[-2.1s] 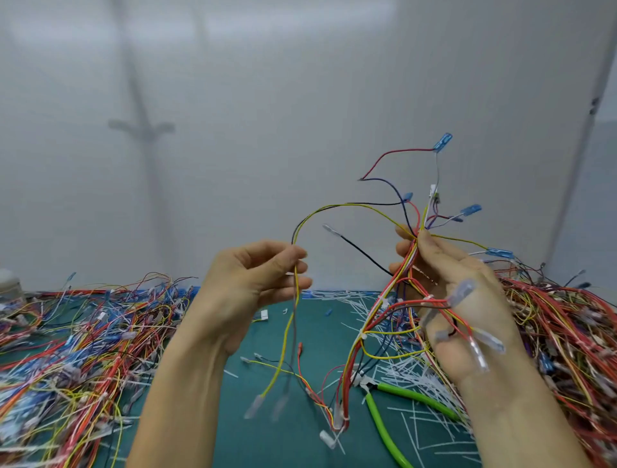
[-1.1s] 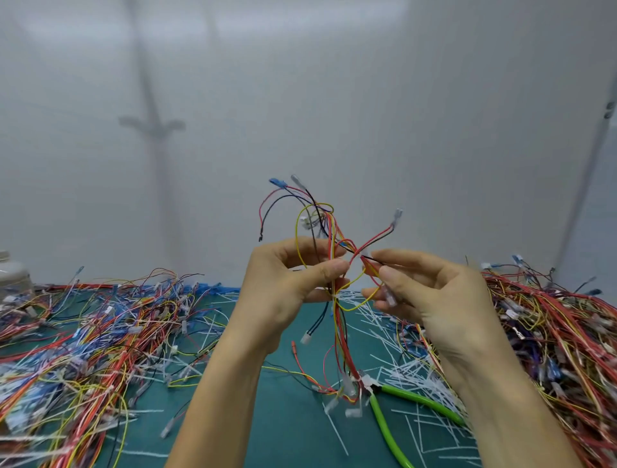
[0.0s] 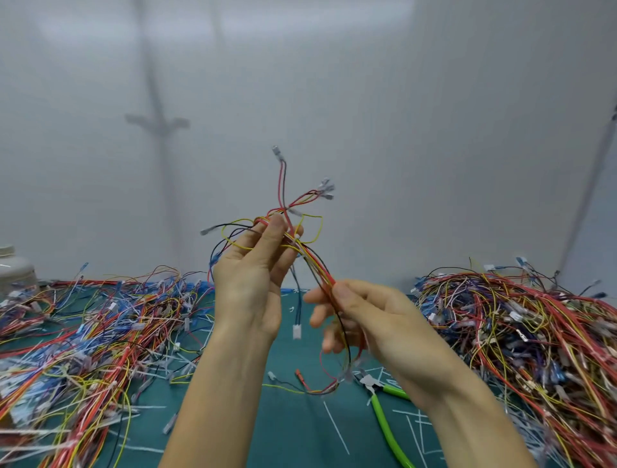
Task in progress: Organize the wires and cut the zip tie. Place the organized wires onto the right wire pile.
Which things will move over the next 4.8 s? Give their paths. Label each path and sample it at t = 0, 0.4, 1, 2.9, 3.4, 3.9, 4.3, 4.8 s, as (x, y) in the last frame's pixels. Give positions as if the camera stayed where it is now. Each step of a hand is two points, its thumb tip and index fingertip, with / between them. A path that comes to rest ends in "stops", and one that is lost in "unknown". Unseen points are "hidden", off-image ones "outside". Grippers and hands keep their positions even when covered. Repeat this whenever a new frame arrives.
multicolored wire harness: (301, 247) (288, 247) (272, 246) hidden hidden hidden hidden hidden
multicolored wire harness: hidden hidden hidden (262, 354) (262, 354) (262, 354) (243, 330) (305, 329)
left hand: (282, 217)/(281, 217) (249, 234)/(247, 234) (214, 236)/(217, 239) unknown
right hand: (331, 283)/(305, 293) (363, 264)/(323, 256) (366, 290)/(341, 279) (445, 207)/(416, 190) (421, 231)/(407, 227) (386, 267)/(371, 261) (362, 281)/(348, 279) (351, 302)/(342, 316)

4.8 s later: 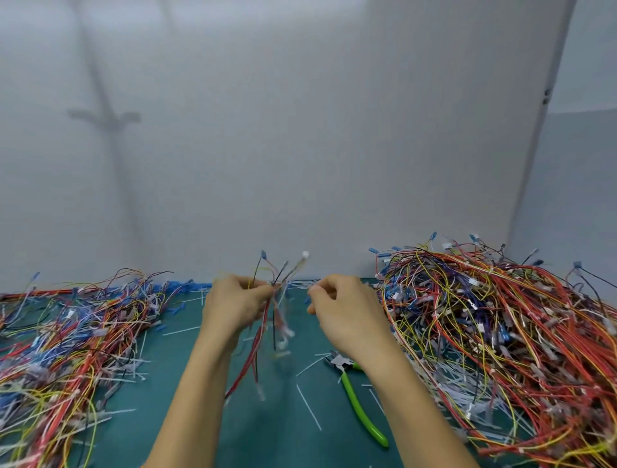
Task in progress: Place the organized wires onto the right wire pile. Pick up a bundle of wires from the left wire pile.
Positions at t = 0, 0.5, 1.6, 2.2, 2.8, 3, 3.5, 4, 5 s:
multicolored wire harness: (265, 314) (304, 289) (306, 251) (243, 311) (241, 252) (259, 273) (330, 252) (347, 267) (297, 272)
left hand: (276, 291)/(274, 296) (328, 264)/(332, 253) (314, 261)/(319, 261) (260, 288)/(257, 293) (254, 240)/(255, 238) (276, 262)/(283, 253) (348, 261)/(361, 252) (239, 278)/(252, 275) (296, 216)/(306, 236)
right hand: (314, 286)/(307, 301) (320, 236)/(302, 250) (386, 217)/(362, 228) (311, 269)/(313, 265) (280, 300)/(280, 302) (315, 290)/(301, 269) (386, 224)/(358, 242) (355, 254)/(340, 259) (308, 288)/(300, 279)

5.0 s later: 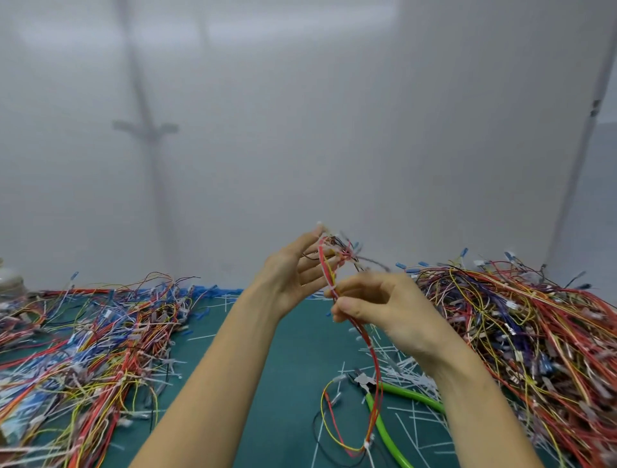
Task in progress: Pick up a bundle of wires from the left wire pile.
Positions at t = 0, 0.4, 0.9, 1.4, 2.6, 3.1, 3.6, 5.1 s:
multicolored wire harness: (335, 292) (309, 298) (339, 295) (374, 301) (315, 288) (325, 282) (330, 289) (337, 250)
left hand: (325, 229)/(334, 250) (317, 251)/(315, 241) (353, 264)/(348, 245) (333, 267)/(341, 253) (301, 250)/(311, 243) (287, 221)/(305, 226) (341, 271)/(314, 237) (292, 270)/(256, 240)
right hand: (337, 304)/(329, 294) (355, 295)/(349, 308) (346, 251)/(348, 250) (379, 248)/(362, 246) (348, 250)/(342, 237) (321, 287)/(325, 280) (334, 263)/(325, 254) (338, 263)/(329, 252)

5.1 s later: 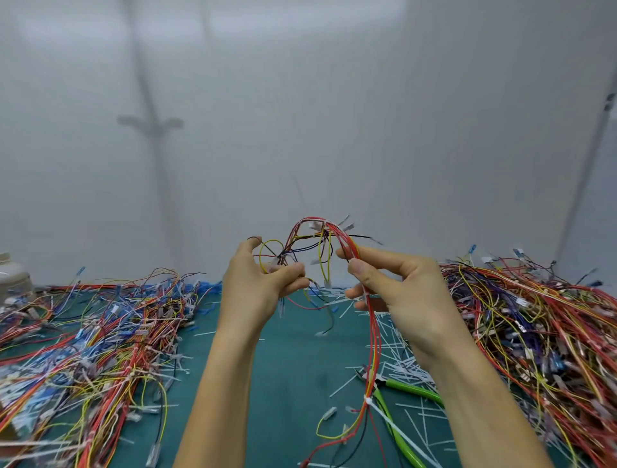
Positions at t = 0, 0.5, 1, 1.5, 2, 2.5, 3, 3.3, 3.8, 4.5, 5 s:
multicolored wire harness: (347, 246) (363, 242) (360, 244) (334, 270) (299, 261) (297, 264) (364, 307) (357, 310) (335, 302) (327, 295) (331, 290)
left hand: (300, 266)/(263, 236) (307, 267)/(299, 250) (326, 268)/(308, 241) (346, 271)/(306, 228) (289, 240)/(247, 224) (303, 249)/(289, 229) (344, 341)/(356, 338) (307, 332)/(342, 337) (277, 246)/(301, 272) (316, 256)/(318, 251) (319, 244)/(326, 238)
right hand: (349, 260)/(340, 248) (362, 251)/(357, 237) (353, 253)/(353, 238) (344, 264)/(348, 251) (317, 302)/(314, 317) (327, 307)/(319, 302) (363, 258)/(347, 264) (351, 279)/(351, 257) (328, 300)/(325, 298) (347, 270)/(334, 252) (349, 266)/(334, 251)

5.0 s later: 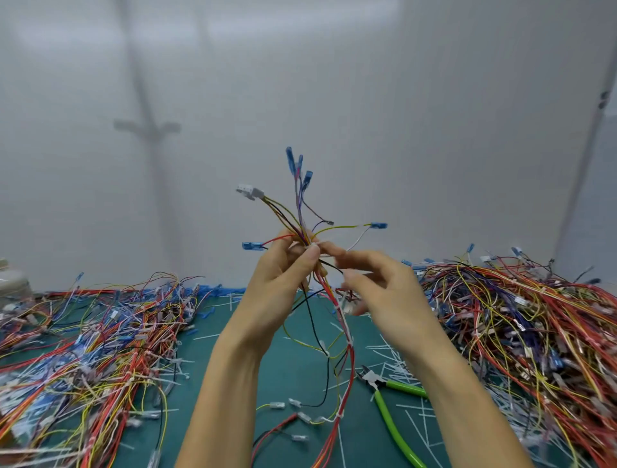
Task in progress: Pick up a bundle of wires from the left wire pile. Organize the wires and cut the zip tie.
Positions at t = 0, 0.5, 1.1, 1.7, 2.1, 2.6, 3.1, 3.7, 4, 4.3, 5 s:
multicolored wire harness: (329, 291) (318, 298) (310, 297) (318, 296) (322, 295) (326, 294) (327, 295) (331, 288) (330, 288) (321, 294) (314, 302)
green-handled wire cutters: (388, 402) (386, 403) (376, 355) (354, 284) (349, 298) (350, 297) (356, 290) (359, 273) (356, 271) (359, 277) (379, 321)
left hand: (316, 246)/(323, 240) (289, 242)/(291, 247) (284, 237)/(290, 239) (298, 236)/(302, 236) (304, 236)/(310, 235) (309, 239)/(315, 238) (304, 241)/(308, 239) (301, 234)/(303, 224) (328, 252)/(299, 229) (326, 265)/(300, 233) (314, 257)/(296, 224)
right hand: (347, 267)/(331, 253) (367, 415)/(384, 380) (354, 347)/(365, 338) (344, 256)/(331, 271) (335, 264)/(325, 282) (337, 262)/(326, 283) (346, 254)/(336, 274) (334, 280)/(338, 265) (331, 279)/(331, 260) (336, 275)/(332, 268) (350, 287)/(359, 325)

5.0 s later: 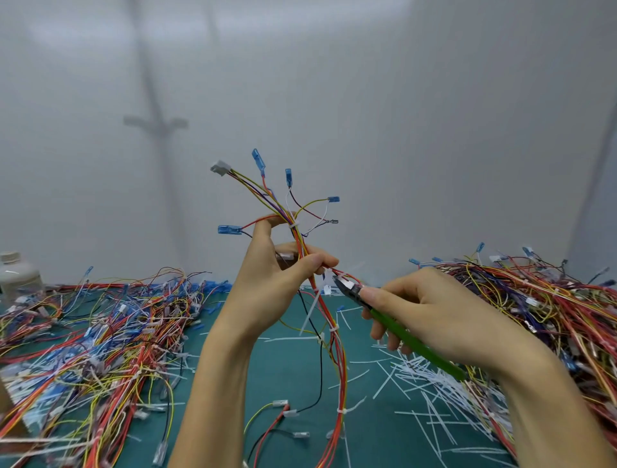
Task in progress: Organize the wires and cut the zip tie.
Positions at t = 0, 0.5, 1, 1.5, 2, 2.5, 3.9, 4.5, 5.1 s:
multicolored wire harness: (321, 299) (323, 297) (329, 299) (329, 298) (331, 300) (331, 300) (332, 297) (333, 292) (334, 288)
green-handled wire cutters: (389, 319) (391, 320) (385, 310) (388, 310) (388, 312) (387, 312) (409, 313) (374, 314) (369, 313)
left hand: (321, 254)/(303, 220) (330, 255)/(310, 223) (343, 259)/(324, 225) (342, 261)/(324, 225) (345, 262)/(328, 227) (344, 265)/(331, 227) (326, 270)/(308, 225) (322, 252)/(294, 212) (324, 250)/(297, 208)
right hand: (358, 284)/(366, 323) (361, 280)/(381, 329) (359, 284)/(386, 326) (363, 283)/(389, 323) (361, 283)/(383, 320) (362, 289)/(384, 322) (379, 278)/(389, 315) (353, 275)/(357, 311) (348, 273)/(351, 307)

